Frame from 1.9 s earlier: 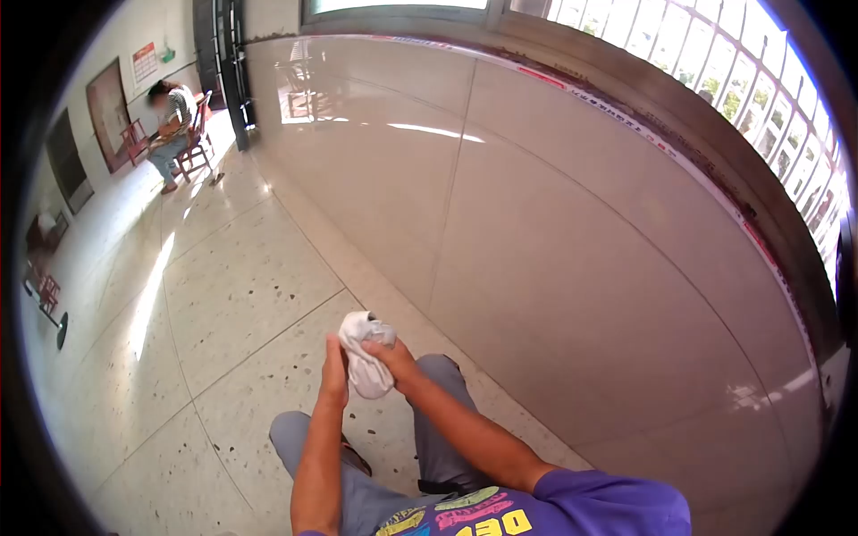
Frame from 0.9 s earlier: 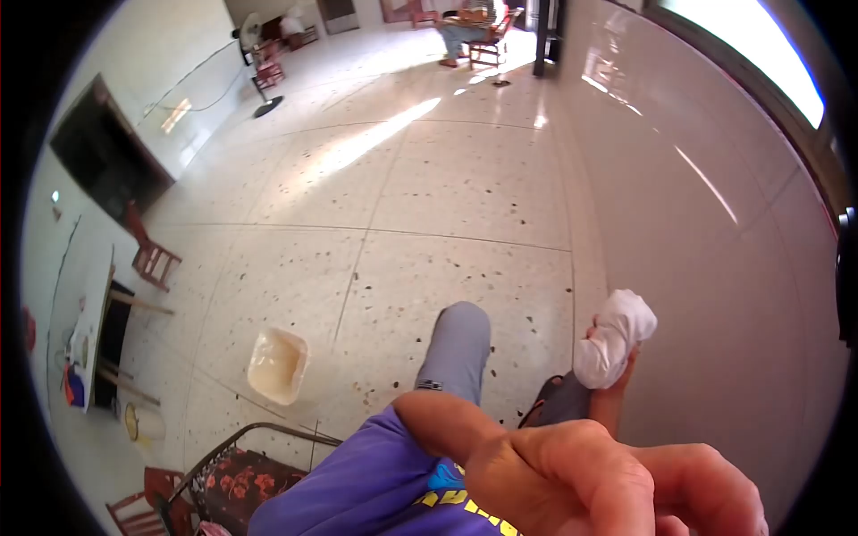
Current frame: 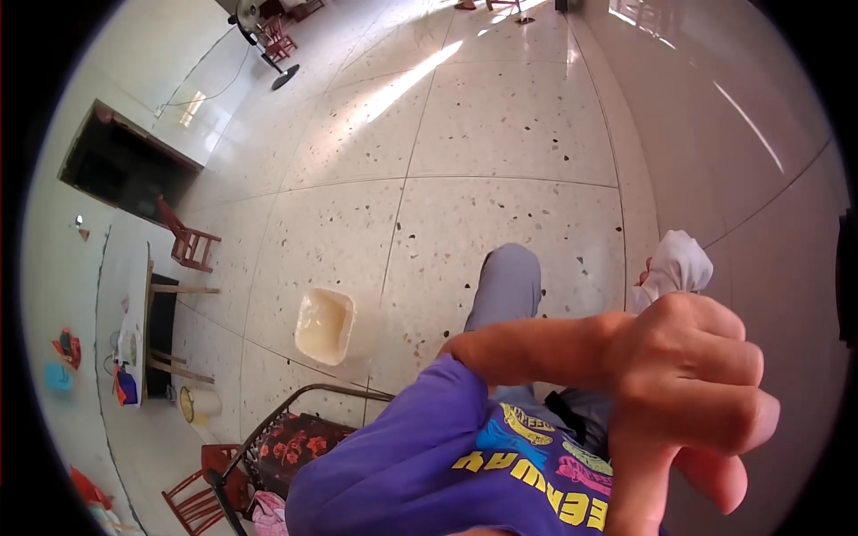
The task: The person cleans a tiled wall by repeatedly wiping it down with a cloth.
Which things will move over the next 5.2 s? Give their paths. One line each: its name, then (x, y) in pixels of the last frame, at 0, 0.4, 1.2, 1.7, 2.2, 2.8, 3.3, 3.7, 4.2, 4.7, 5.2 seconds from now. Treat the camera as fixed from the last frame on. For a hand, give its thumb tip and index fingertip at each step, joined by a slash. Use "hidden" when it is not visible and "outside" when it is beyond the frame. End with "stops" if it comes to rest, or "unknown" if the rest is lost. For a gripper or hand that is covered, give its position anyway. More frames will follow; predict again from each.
white cloth: (674, 268) (675, 266) (666, 285) (668, 283) (668, 284) (669, 284) (669, 285) (670, 287) (801, 296) hidden hidden
left hand: (727, 507)/(731, 474) (730, 497)/(662, 516) outside (512, 294)/(563, 228) (556, 177)/(569, 168) (591, 183)/(584, 162) (610, 194)/(612, 161) (644, 162)/(659, 168) (614, 227)/(613, 239) (622, 223)/(620, 232) (615, 204)/(607, 209)
right hand: (742, 379)/(732, 338) (725, 351)/(710, 316) (707, 331)/(686, 300) (690, 293)/(665, 261) (693, 291)/(665, 260) (689, 295)/(668, 261) (689, 295)/(667, 262) (688, 294)/(669, 263) (801, 310)/(816, 281) unknown

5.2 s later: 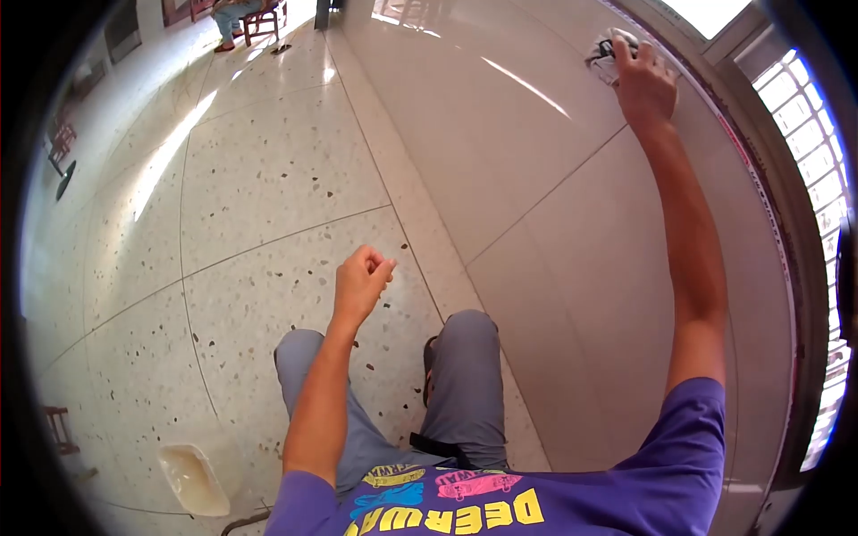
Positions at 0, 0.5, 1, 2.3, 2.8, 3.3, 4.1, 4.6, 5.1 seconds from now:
white cloth: (613, 56) (528, 277) (515, 174) (528, 413) (544, 377) (464, 377) (469, 372) (466, 370) (442, 342)
left hand: (390, 262)/(383, 270) (386, 265)/(380, 271) (394, 266)/(388, 270) (421, 332)/(412, 329) (462, 337)/(467, 338) (428, 335)/(473, 333) (435, 340)/(476, 339) (425, 350)/(471, 331) (401, 323)/(441, 319)
right hand: (632, 61)/(620, 39) (509, 277)/(505, 270) (506, 170)/(503, 162) (548, 403)/(531, 397) (573, 371)/(540, 350) (479, 393)/(499, 350) (481, 388)/(504, 344) (533, 426)/(537, 416) (475, 482)/(482, 473)

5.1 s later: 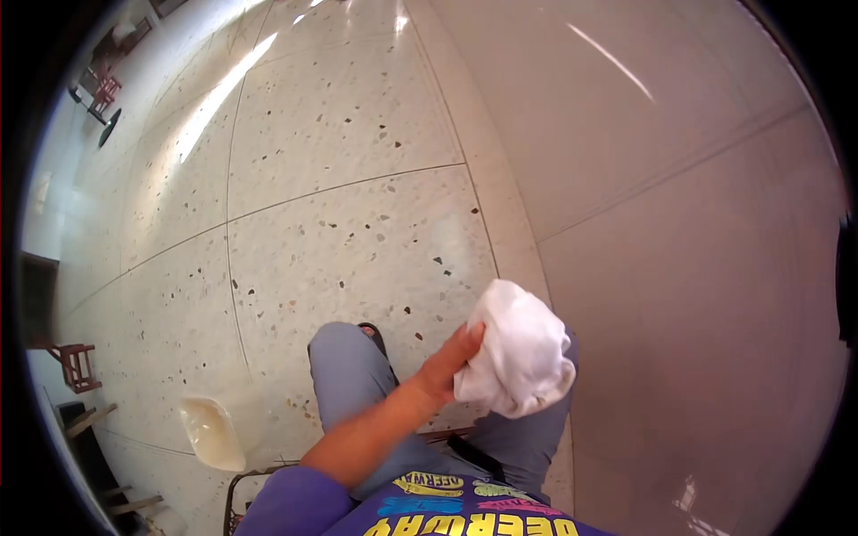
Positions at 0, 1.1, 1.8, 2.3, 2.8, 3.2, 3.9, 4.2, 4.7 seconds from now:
white cloth: (516, 351) (573, 173) (125, 110) (124, 83) outside outside outside outside outside
red-brown wooden chair: (440, 437) (470, 485) hidden hidden outside outside outside (338, 7) (361, 67)
left hand: (474, 325)/(518, 318) (507, 68)/(565, 180) (111, 87)/(157, 88) (103, 76)/(137, 75) outside/(197, 1) outside outside outside outside
right hand: (501, 477)/(509, 468) (511, 509)/(522, 495) (531, 454)/(549, 425) (463, 115)/(485, 138) (362, 16)/(388, 38) (307, 7)/(332, 27) (244, 16)/(255, 32) (259, 30)/(270, 42) (317, 86)/(342, 104)

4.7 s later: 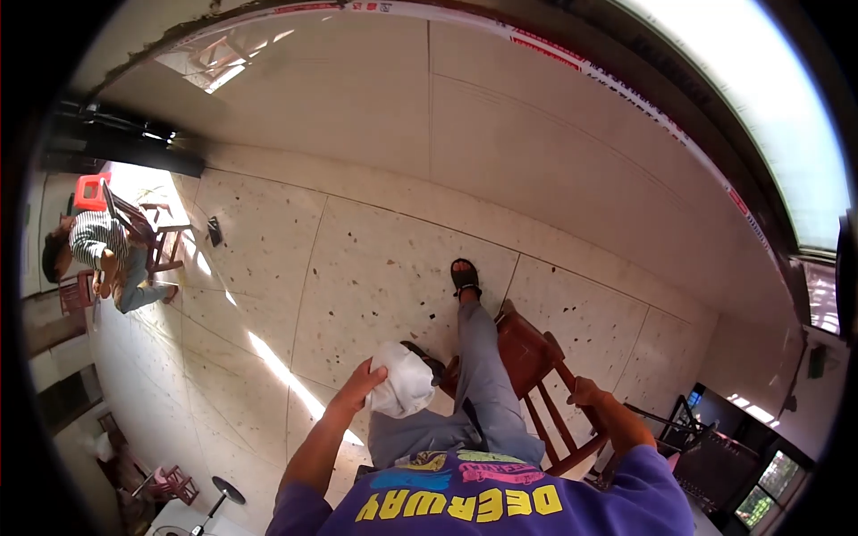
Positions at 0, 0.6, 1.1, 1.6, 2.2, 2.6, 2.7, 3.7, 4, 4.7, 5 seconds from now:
white cloth: (401, 381) (417, 346) (417, 324) (421, 316) (417, 317) (425, 314) (426, 313) (506, 312) (504, 319) (660, 268) (748, 273)
red-brown wooden chair: (531, 364) (535, 360) (523, 341) (520, 328) (524, 317) hidden hidden hidden hidden hidden hidden
left hand: (383, 369)/(398, 359) (404, 332)/(414, 329) (404, 314)/(418, 312) (399, 307)/(413, 303) (387, 312)/(403, 299) (398, 312)/(410, 298) (402, 310)/(412, 298) (490, 318)/(503, 301) (485, 316)/(472, 297) (417, 326)/(407, 313) (391, 328)/(377, 331)
right hand: (566, 404)/(573, 391) (579, 388)/(590, 377) (530, 312)/(533, 319) (530, 312)/(529, 316) (528, 314)/(530, 319) (529, 313)/(530, 317) (528, 313)/(529, 316) (520, 298)/(501, 280) (513, 306)/(488, 301) (675, 276)/(673, 252) (753, 274)/(760, 282)

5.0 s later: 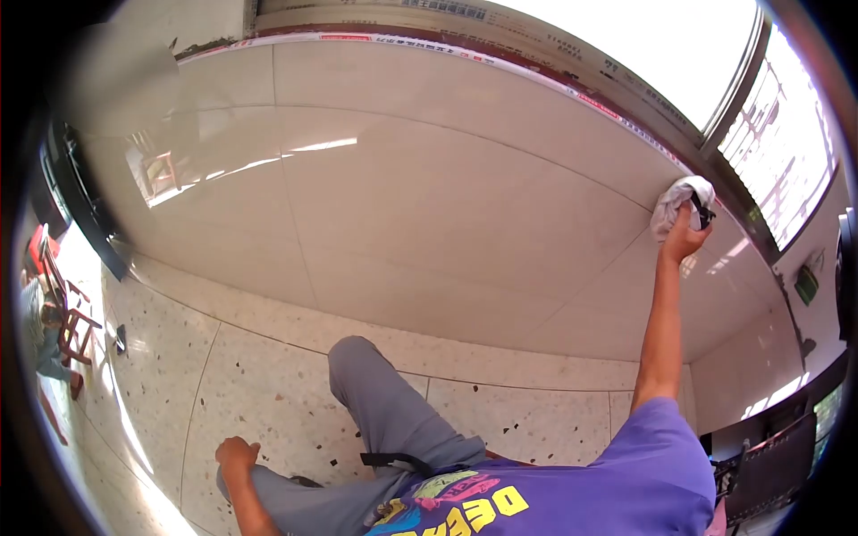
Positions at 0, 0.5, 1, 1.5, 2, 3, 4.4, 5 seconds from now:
white cloth: (681, 209) (546, 111) (281, 93) (412, 174) (595, 210) (304, 368) (411, 327) (365, 334)
left hand: (258, 448)/(244, 451) (280, 419)/(262, 427) (289, 411)/(277, 414) (280, 414)/(271, 415) (260, 428)/(254, 424) (264, 422)/(256, 418) (266, 420)/(259, 416) (271, 400)/(265, 395)
right hand: (685, 198)/(700, 209) (540, 122)/(570, 93) (283, 95)/(268, 80) (436, 179)/(410, 154) (599, 208)/(605, 195) (289, 353)/(276, 367) (402, 307)/(376, 322) (368, 311)/(335, 317)

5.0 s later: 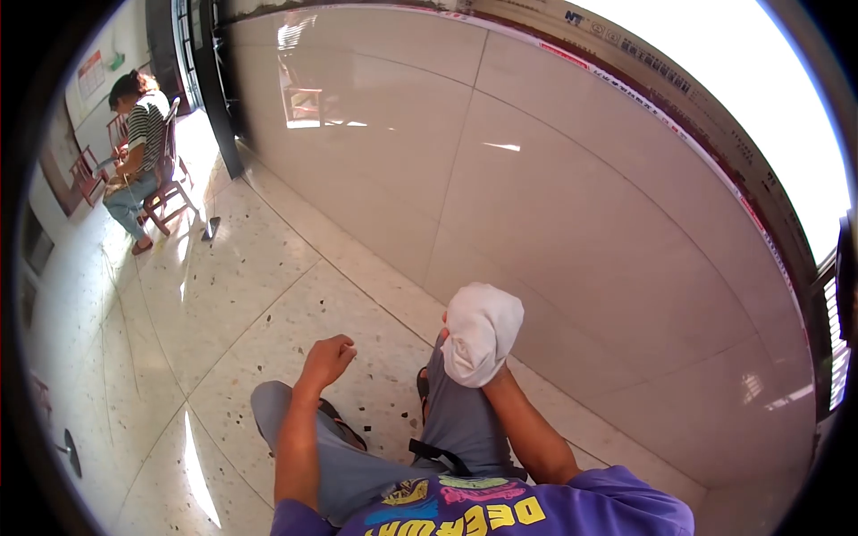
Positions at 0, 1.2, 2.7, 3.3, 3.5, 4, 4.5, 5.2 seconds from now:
white cloth: (480, 334) (425, 361) (467, 359) stops
left hand: (356, 353)/(350, 345) (401, 364)/(404, 383) (321, 365)/(314, 367) stops
right hand: (493, 314)/(458, 307) (429, 346)/(401, 350) (457, 342)/(436, 348) (439, 362)/(437, 351) (438, 362)/(437, 349) (459, 343)/(438, 341) (454, 344)/(433, 342) (466, 351)/(436, 338)

